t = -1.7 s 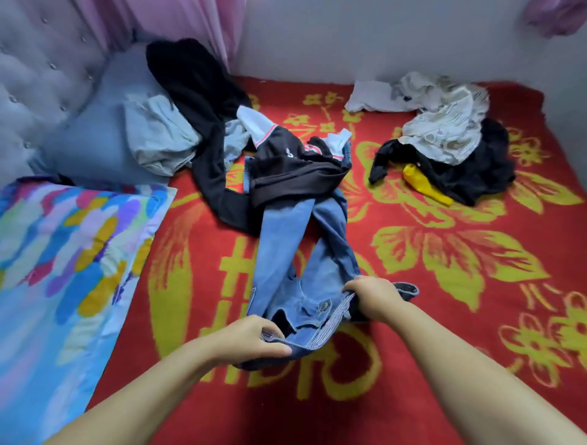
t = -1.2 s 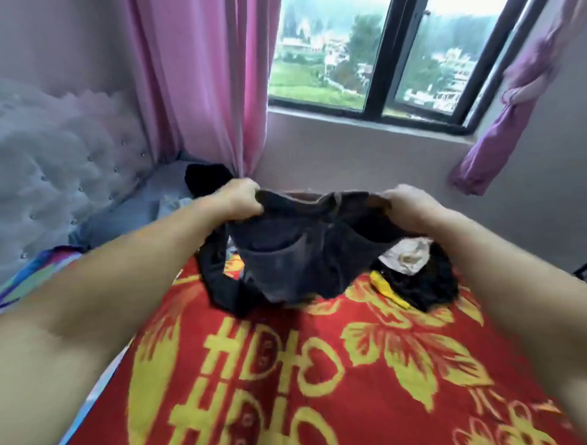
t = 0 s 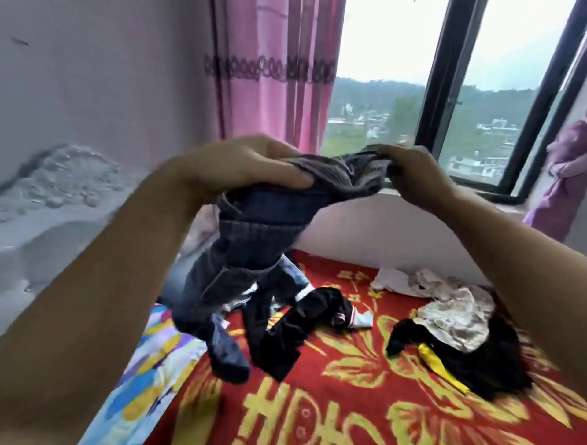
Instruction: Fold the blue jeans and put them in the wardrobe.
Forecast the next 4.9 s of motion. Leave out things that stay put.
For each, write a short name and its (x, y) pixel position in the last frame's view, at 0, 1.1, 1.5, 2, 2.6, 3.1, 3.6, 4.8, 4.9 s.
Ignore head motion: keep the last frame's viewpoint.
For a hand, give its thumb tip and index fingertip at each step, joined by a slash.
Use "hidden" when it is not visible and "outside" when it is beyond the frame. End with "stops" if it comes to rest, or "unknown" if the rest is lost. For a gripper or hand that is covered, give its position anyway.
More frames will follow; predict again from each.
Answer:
blue jeans: (252, 252) outside outside outside outside outside outside outside outside
left hand: (316, 193)/(313, 193) outside unknown
right hand: (385, 167)/(365, 152) outside outside outside outside outside outside/(370, 433) outside outside

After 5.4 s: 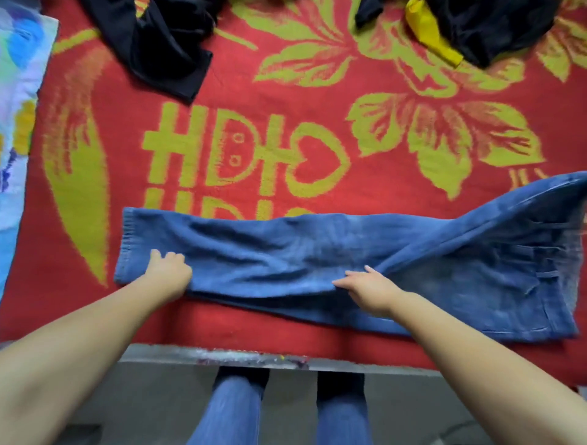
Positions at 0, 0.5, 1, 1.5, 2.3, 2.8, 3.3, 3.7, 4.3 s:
blue jeans: (353, 266) (390, 270) (409, 274) (389, 284) (374, 281) (328, 274) (288, 267) (290, 265) (298, 274)
left hand: (178, 275)/(186, 269) (428, 222)/(404, 199) (435, 235)/(430, 229) (404, 338)/(415, 318) (332, 325)/(336, 308) (145, 283)/(121, 272) (123, 255)/(122, 257) (130, 227)/(125, 233) (131, 246)/(129, 231)
right hand: (354, 287)/(334, 281) (550, 184)/(520, 163) (513, 195)/(504, 192) (540, 344)/(521, 326) (465, 331)/(447, 304) (271, 313)/(267, 293) (250, 309)/(250, 308) (246, 260)/(242, 230) (214, 309)/(220, 277)

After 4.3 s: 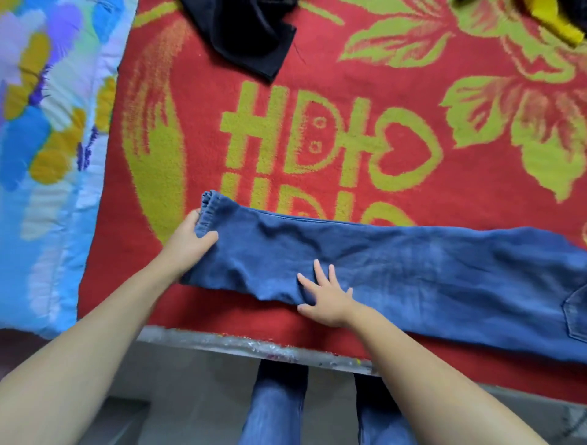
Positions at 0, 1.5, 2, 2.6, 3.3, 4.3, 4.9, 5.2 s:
blue jeans: (394, 275) outside (586, 308) outside outside outside outside outside
left hand: (220, 233)/(216, 217) (547, 313)/(545, 276) (479, 290)/(460, 250) outside outside outside (575, 346)/outside outside
right hand: (297, 305)/(299, 271) (562, 271)/(560, 264) (523, 310)/(550, 280) outside outside outside outside outside

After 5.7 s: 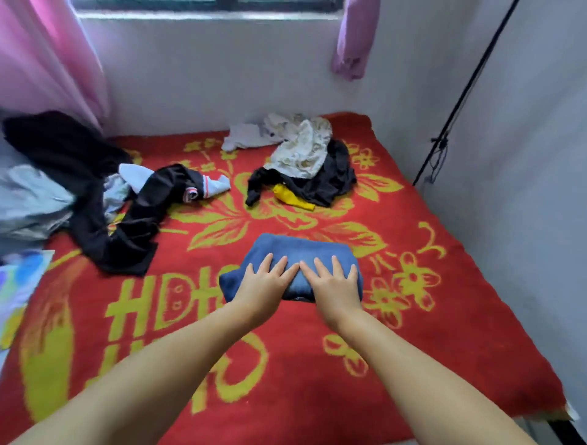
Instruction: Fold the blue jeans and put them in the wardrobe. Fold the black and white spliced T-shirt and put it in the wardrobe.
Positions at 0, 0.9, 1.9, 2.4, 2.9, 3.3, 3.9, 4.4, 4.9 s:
blue jeans: (293, 264) hidden hidden hidden outside hidden hidden hidden hidden

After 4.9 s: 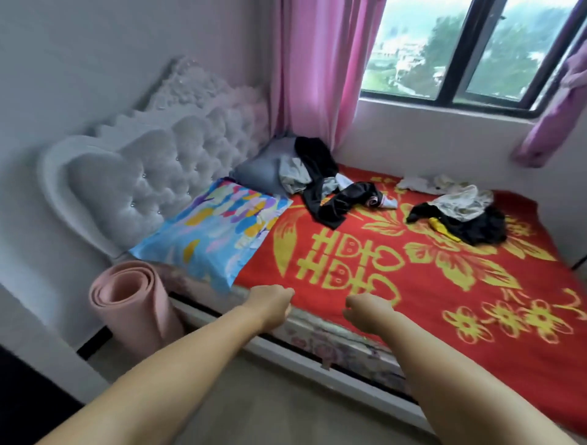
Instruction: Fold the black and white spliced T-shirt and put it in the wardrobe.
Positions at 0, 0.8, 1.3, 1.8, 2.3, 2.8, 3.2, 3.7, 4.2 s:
black and white T-shirt with red trim: (356, 195) (356, 195) (356, 195) (356, 195) (349, 199) (351, 227) (371, 248) (385, 221) (368, 196)
left hand: (287, 300)/(284, 300) (354, 238)/(350, 239) (345, 233)/(342, 237) (341, 225)/(340, 225) (333, 215)/(333, 206) (342, 252)/(343, 250) (374, 223)/(370, 228) (377, 176)/(382, 173) (393, 159)/(394, 161)
right hand: (346, 306)/(351, 310) (403, 253)/(405, 260) (381, 252)/(380, 257) (354, 243)/(354, 240) (351, 248)/(352, 243) (356, 240)/(354, 240) (377, 213)/(374, 209) (406, 197)/(398, 194) (400, 152)/(396, 148)

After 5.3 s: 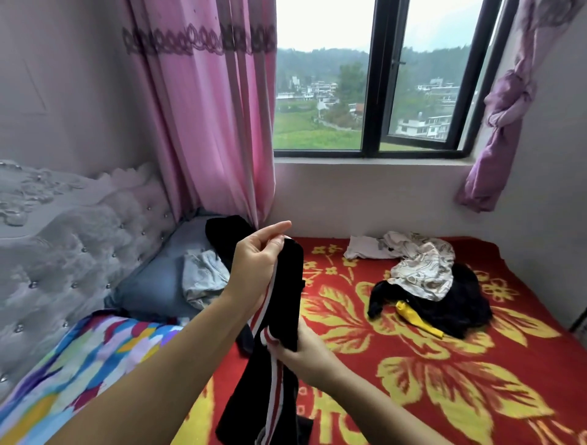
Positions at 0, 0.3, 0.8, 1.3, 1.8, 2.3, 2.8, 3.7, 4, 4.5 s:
black and white T-shirt with red trim: (273, 344) (292, 331) (329, 357) (308, 332) (314, 338) (305, 329) (300, 325) (296, 304) (299, 310) (341, 261)
left hand: (281, 237)/(292, 224) (258, 241)/(270, 224) (321, 259)/(324, 267) (283, 214)/(287, 225) (214, 225)/(222, 237) (220, 217)/(225, 228) (308, 226)/(319, 232) (322, 215)/(300, 217) (283, 236)/(279, 230) (302, 177)/(292, 181)
right hand: (269, 342)/(268, 316) (307, 283)/(300, 291) (325, 288)/(314, 278) (401, 310)/(401, 322) (385, 262)/(372, 258) (394, 240)/(383, 240) (295, 226)/(292, 233) (353, 298)/(348, 288) (374, 289)/(379, 295) (432, 204)/(429, 206)

